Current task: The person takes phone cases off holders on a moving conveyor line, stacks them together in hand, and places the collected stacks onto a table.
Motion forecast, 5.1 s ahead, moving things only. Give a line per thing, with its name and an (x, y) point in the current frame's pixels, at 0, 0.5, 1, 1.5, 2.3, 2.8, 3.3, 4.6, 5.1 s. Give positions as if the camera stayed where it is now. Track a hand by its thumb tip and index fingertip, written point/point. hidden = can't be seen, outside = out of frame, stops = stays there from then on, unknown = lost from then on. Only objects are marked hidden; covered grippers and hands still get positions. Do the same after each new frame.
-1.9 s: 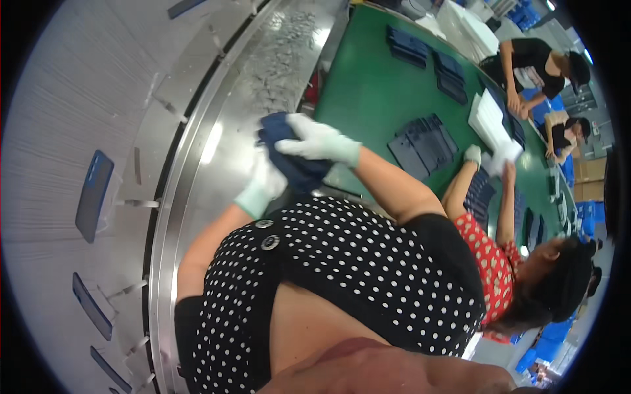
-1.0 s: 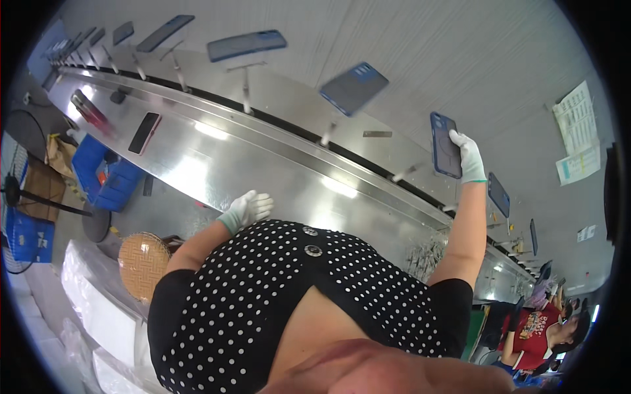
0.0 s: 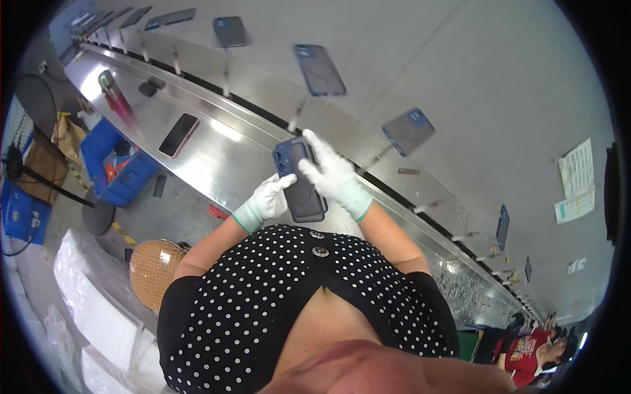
stack of blue phone cases: (300, 179) (223, 169) (226, 157) (236, 136) (210, 138) (233, 142) (262, 156) (287, 163) (293, 172)
blue phone cases: hidden (360, 85) (272, 32) (244, 110) hidden hidden hidden hidden hidden
bunch of blue phone cases: hidden hidden hidden hidden (307, 26) (260, 53) (342, 69) (409, 102) (477, 152)
left hand: (291, 179)/(302, 170) (219, 165)/(226, 163) (218, 145)/(232, 151) (212, 119)/(240, 120) (199, 130)/(217, 133) (225, 134)/(239, 139) (252, 148)/(264, 151) (266, 138)/(290, 142) (274, 150)/(296, 154)
right hand: (309, 161)/(316, 134) (361, 69)/(356, 76) (267, 15)/(286, 12) (238, 95)/(246, 67) (293, 6)/(301, 21) (273, 51)/(278, 43) (352, 53)/(352, 58) (438, 98)/(437, 98) (482, 137)/(477, 144)

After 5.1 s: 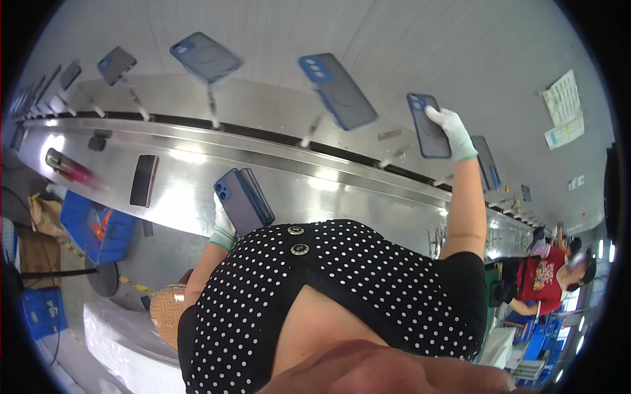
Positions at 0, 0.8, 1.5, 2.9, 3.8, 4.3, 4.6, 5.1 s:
stack of blue phone cases: (244, 201) (247, 207) (249, 211) (243, 212) (378, 230) (439, 302) (436, 295) hidden
bunch of blue phone cases: (429, 126) (416, 126) (367, 120) (278, 111) hidden hidden hidden hidden
left hand: (218, 186)/(241, 182) (223, 191)/(246, 186) (224, 192)/(245, 187) (222, 194)/(242, 190) (364, 200)/(383, 215) (435, 281)/(433, 288) (396, 236)/(392, 248) (291, 213)/(304, 217)
right hand: (431, 107)/(427, 116) (430, 114)/(419, 109) (380, 103)/(367, 98) (275, 114)/(279, 88) (392, 227)/(408, 205) (449, 305)/(450, 301) (463, 273)/(464, 269) (455, 134)/(454, 141)

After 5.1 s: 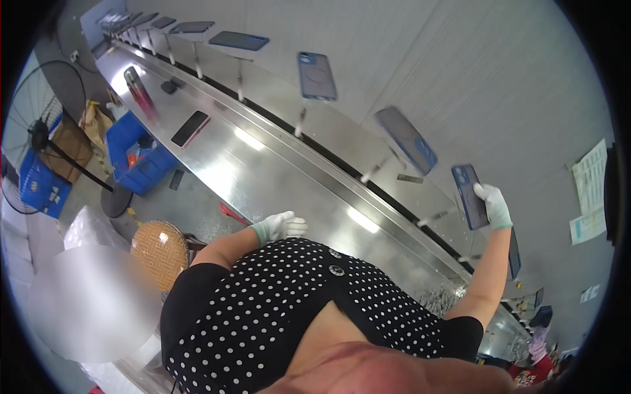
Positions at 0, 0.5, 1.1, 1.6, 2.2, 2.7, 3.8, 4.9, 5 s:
stack of blue phone cases: (470, 197) (393, 122) (236, 156) (224, 165) (221, 160) (224, 160) (226, 151) (223, 160) (231, 165)
blue phone cases: hidden hidden hidden (246, 91) (290, 82) (358, 99) hidden hidden hidden
stack of gray phone cases: hidden hidden hidden hidden hidden hidden hidden (363, 121) (403, 142)
left hand: (296, 212)/(307, 223) (285, 200)/(296, 212) (230, 152)/(242, 151) (216, 156)/(230, 159) (214, 150)/(226, 155) (217, 150)/(230, 154) (219, 144)/(232, 143) (218, 153)/(231, 157) (222, 154)/(235, 160)
right hand: (476, 188)/(474, 197) (400, 107)/(393, 117) (283, 70)/(293, 55) (246, 79)/(255, 85) (299, 66)/(303, 66) (358, 76)/(358, 87) (255, 118)/(259, 114) (371, 135)/(382, 126) (409, 131)/(413, 133)

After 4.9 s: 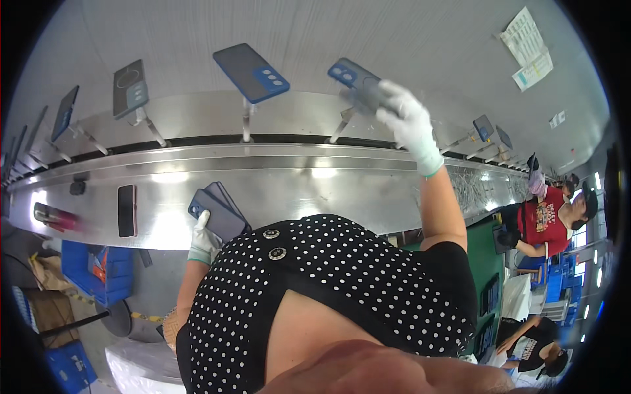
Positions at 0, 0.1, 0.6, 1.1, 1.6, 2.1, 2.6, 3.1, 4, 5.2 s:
stack of blue phone cases: (219, 213) (230, 212) (287, 193) (282, 204) (272, 213) (257, 224) (244, 218) (301, 220) hidden hidden
stack of gray phone cases: (369, 98) (404, 98) (329, 185) (398, 110) (372, 114) (347, 104) (255, 68) (320, 194) (443, 269) (272, 212)
left hand: (210, 212)/(221, 204) (216, 209)/(228, 203) (256, 182)/(285, 175) (249, 196)/(273, 182) (240, 203)/(262, 190) (225, 217)/(246, 202) (207, 217)/(228, 196) (275, 184)/(296, 181) (424, 237)/(416, 243) (248, 202)/(269, 190)
right hand: (387, 109)/(388, 95) (408, 88)/(407, 86) (334, 179)/(337, 176) (409, 99)/(399, 97) (389, 91)/(373, 80) (345, 104)/(334, 92) (258, 56)/(249, 60) (323, 186)/(311, 172) (451, 265)/(450, 258) (347, 145)/(345, 130)

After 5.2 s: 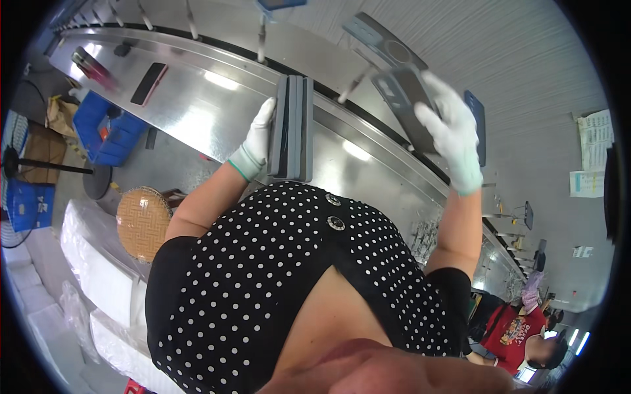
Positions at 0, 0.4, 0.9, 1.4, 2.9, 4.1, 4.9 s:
stack of gray phone cases: (291, 128) (267, 129) (273, 127) (291, 129) (291, 119) (316, 137) (258, 130)
gray phone cases: (410, 108) (450, 107) (310, 131) hidden hidden hidden hidden
left hand: (272, 97)/(304, 103) (243, 105)/(277, 102) (254, 106)/(279, 106) (268, 111)/(291, 113) (283, 99)/(287, 111) (321, 118)/(333, 122) (255, 113)/(270, 115)
right hand: (429, 102)/(433, 90) (459, 103)/(453, 102) (309, 128)/(320, 90) (305, 128)/(319, 104) (537, 233)/(535, 233) (430, 156)/(431, 143) (504, 90)/(495, 98)

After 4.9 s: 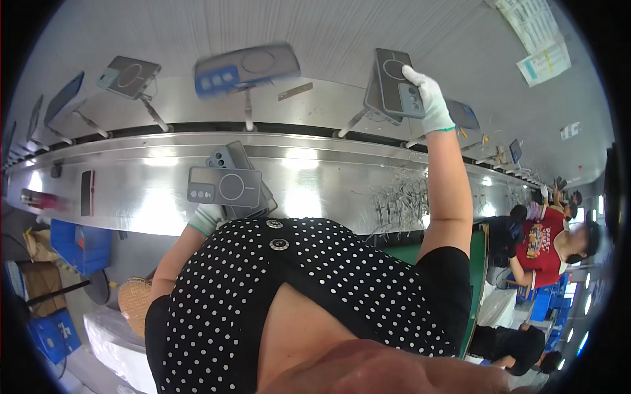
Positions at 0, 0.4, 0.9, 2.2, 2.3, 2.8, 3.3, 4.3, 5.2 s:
stack of gray phone cases: (237, 182) (249, 184) (314, 271) hidden hidden hidden hidden hidden hidden
gray phone cases: (396, 85) (402, 164) hidden hidden hidden hidden hidden hidden hidden
stack of gray phone cases: hidden hidden hidden (179, 8) outside (85, 186) (81, 211) (46, 205) (69, 216)
gray phone cases: hidden hidden hidden hidden hidden hidden (122, 57) (26, 185) hidden
left hand: (229, 172)/(241, 168) (255, 170)/(267, 171) (323, 257)/(326, 265) (137, 184)/(155, 190) (136, 184)/(154, 191) (54, 198)/(57, 151) (77, 222)/(77, 217) (40, 204)/(47, 192) (61, 210)/(68, 209)
right hand: (402, 70)/(400, 78) (405, 168)/(410, 122) (333, 275)/(356, 258) (180, 11)/outside outside (90, 189)/(74, 141) (101, 48)/(123, 39) (19, 189)/(25, 152) (19, 133)/(25, 122)

